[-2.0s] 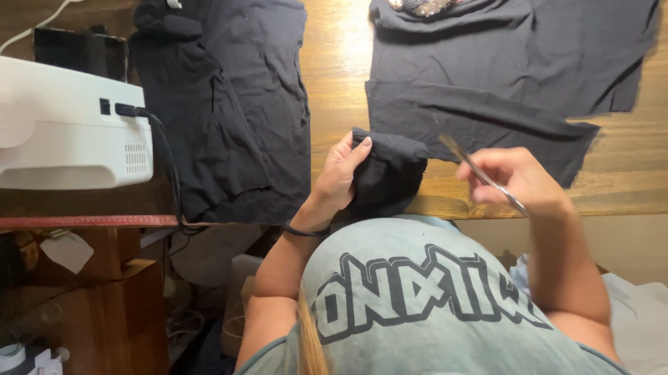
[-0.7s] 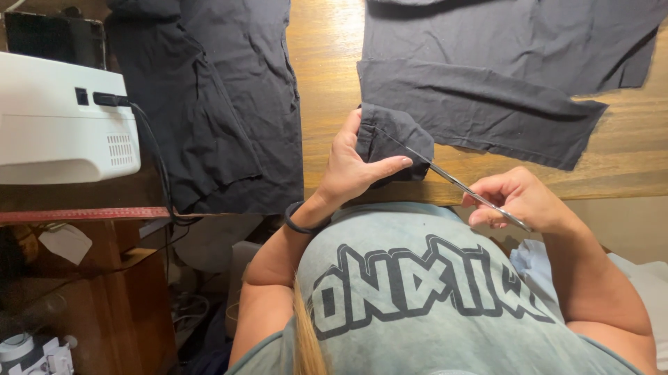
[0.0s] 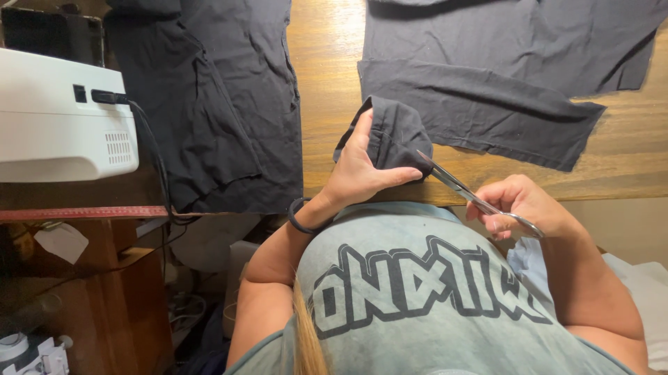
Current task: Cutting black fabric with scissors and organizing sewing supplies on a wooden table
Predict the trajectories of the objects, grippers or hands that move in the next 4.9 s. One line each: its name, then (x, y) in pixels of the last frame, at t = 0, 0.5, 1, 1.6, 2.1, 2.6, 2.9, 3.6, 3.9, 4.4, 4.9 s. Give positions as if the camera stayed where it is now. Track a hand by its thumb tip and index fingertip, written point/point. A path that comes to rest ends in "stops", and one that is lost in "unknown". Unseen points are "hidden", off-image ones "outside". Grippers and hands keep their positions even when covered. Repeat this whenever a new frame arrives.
silver scissors: (472, 197) (471, 197) (472, 200) (467, 194) (467, 195) (466, 193) (466, 192) (468, 195) (462, 192) (459, 188) (588, 117)
black fabric strip (sleeve cuff): (397, 135) (398, 134) (398, 133) (403, 132) (406, 150) (413, 153) (413, 152) (419, 154) (428, 166) (426, 167) (388, 183)
left hand: (419, 171)/(395, 111) (417, 172)/(392, 105) (420, 170)/(395, 102) (426, 173)/(400, 104) (416, 165)/(407, 137) (422, 175)/(415, 133) (423, 174)/(416, 137) (427, 181)/(421, 134) (437, 192)/(438, 145) (442, 183)/(432, 175) (386, 187)/(372, 186)
right hand: (483, 225)/(471, 220) (476, 233)/(490, 226) (486, 238)/(484, 230) (470, 233)/(489, 225) (488, 237)/(487, 227) (477, 236)/(491, 225) (480, 239)/(495, 230) (473, 236)/(491, 227) (481, 227)/(478, 221) (469, 231)/(472, 216) (539, 171)/(557, 149)

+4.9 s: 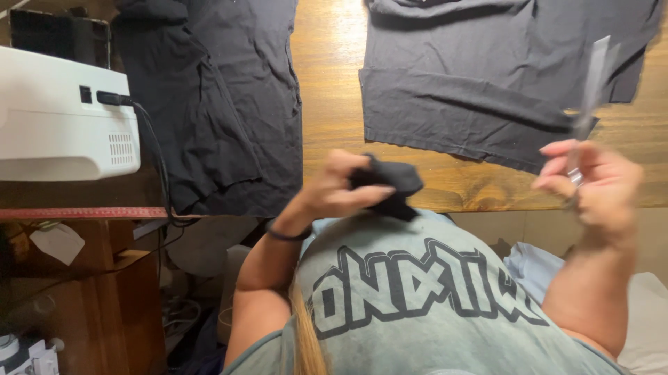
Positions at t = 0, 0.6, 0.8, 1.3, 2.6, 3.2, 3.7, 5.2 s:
silver scissors: (584, 125) outside stops
black fabric strip (sleeve cuff): (389, 185) (392, 177) (421, 181) (439, 188) (441, 172) (458, 136) stops
black fabric strip: (472, 118) (472, 118) (472, 118) (472, 118) (472, 118) (479, 106) (531, 82) (446, 171)
left hand: (386, 190)/(373, 189) (399, 175)/(405, 168) (422, 177)/(427, 175) (416, 175)/(421, 164) (342, 131)/(338, 128) (378, 76)/(364, 66) (352, 54)/(342, 56) (339, 176)/(342, 171)
right hand: (537, 178)/(554, 157) (574, 151)/(597, 124) (419, 185)/(422, 168) (453, 171)/(449, 175) (540, 174)/(545, 178) (586, 108)/(598, 105) outside (541, 185)/(540, 191)

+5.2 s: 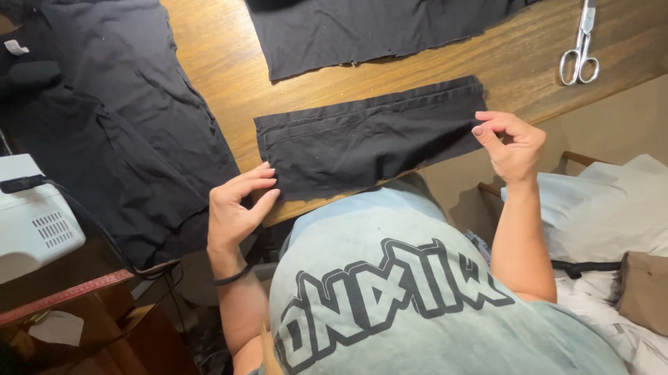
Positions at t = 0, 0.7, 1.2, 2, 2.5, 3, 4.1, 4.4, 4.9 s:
black fabric strip: (374, 146) (376, 146) (379, 144) (391, 144) (401, 144) (393, 144) (386, 149) stops
left hand: (274, 187)/(274, 182) (270, 145)/(269, 145) (279, 142)/(268, 136) (233, 112)/(230, 98) (332, 168)/(308, 128) (285, 150)/(285, 145) (269, 138)/(266, 121) (272, 140)/(271, 124) (271, 143)/(259, 128)
right hand: (480, 123)/(482, 128) (473, 99)/(483, 97) (483, 101)/(489, 84) unknown

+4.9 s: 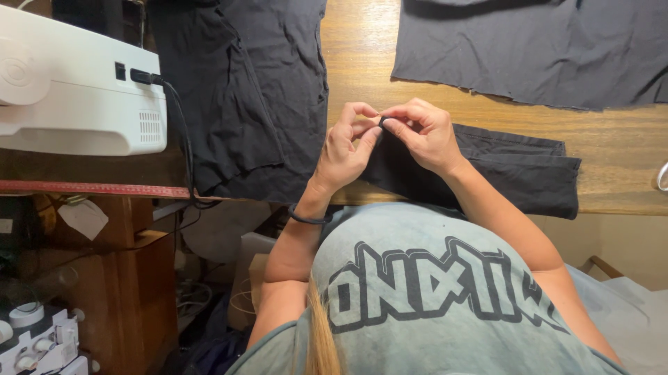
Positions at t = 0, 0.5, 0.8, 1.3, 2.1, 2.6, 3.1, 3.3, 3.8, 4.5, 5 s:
black fabric strip (sleeve cuff): (491, 143) (502, 145) (515, 155) (489, 175) (478, 192) (417, 155) (451, 152) (452, 152) (452, 153) (453, 159) (448, 160)
black fabric strip: (482, 180) (490, 184) (495, 181) (481, 179) (465, 188) (398, 145) (440, 170) (443, 169) (440, 171) (446, 166) (445, 166)
left hand: (376, 133)/(374, 115) (385, 144)/(381, 144) (403, 153)/(396, 154) (433, 198)/(415, 182) (514, 204)/(529, 82) (411, 85)/(393, 87) (352, 115)/(346, 117) (350, 116)/(343, 117) (349, 114)/(342, 116) (350, 113)/(344, 115) (351, 119)/(345, 120)
right hand: (386, 123)/(385, 114) (404, 111)/(403, 107) (425, 112)/(422, 109) (559, 117)/(558, 115) (544, 128)/(545, 125) (452, 161)/(454, 153) (523, 136)/(541, 124) (523, 157)/(547, 147) (540, 178)/(552, 172) (564, 144)/(569, 147) (557, 150)/(566, 151)

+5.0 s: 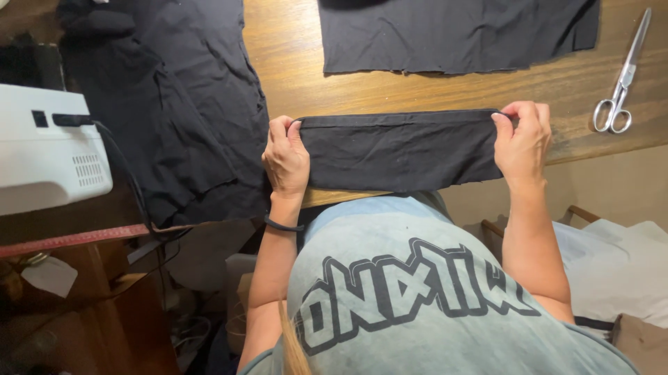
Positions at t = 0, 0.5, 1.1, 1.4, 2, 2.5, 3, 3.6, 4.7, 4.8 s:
black fabric strip (sleeve cuff): (399, 146) (427, 122) (436, 108) (441, 113) (448, 108) (449, 106) (472, 94) (448, 120) stops
black fabric strip: (399, 152) (427, 124) (436, 108) (441, 113) (448, 108) (449, 106) (472, 94) (448, 120) stops
left hand: (295, 124)/(290, 126) (309, 104)/(312, 100) (332, 145)/(337, 142) (343, 157)/(342, 149) (401, 143)/(389, 97) (398, 128)/(390, 90) (399, 134)/(389, 89) (405, 137)/(392, 89) (409, 169)/(395, 118) (407, 170)/(392, 117)
right hand: (499, 116)/(507, 115) (564, 93)/(564, 95) (546, 141)/(531, 130) (548, 146)/(534, 132) (534, 95)/(551, 92) (552, 95)/(559, 100) (581, 80)/(593, 77) (484, 95)/(500, 76) (456, 149)/(490, 101) (457, 152)/(491, 102)

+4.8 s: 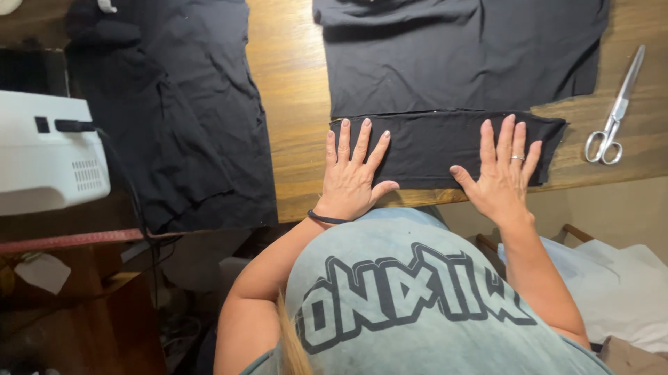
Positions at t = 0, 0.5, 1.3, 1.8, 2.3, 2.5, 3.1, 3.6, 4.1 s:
black fabric strip (sleeve cuff): (436, 150) (436, 150) (448, 155) (442, 161) (401, 164) (398, 160) (398, 160) hidden hidden
black fabric strip: (436, 150) (436, 150) (448, 155) (442, 161) (401, 164) (398, 160) (398, 160) hidden hidden
left hand: (401, 187)/(388, 134) (374, 155)/(368, 125) (345, 143)/(325, 121) (349, 143)/(317, 118) (301, 171)/(294, 155) (243, 195)/(241, 188) (189, 274)/(185, 270) (28, 286)/(24, 283) outside
right hand: (451, 171)/(487, 124) (405, 176)/(421, 126) (348, 139)/(344, 117) (347, 129)/(341, 120) (303, 111)/(298, 109) (298, 110)/(293, 96) (100, 93)/(85, 72) outside (31, 65)/(11, 49)

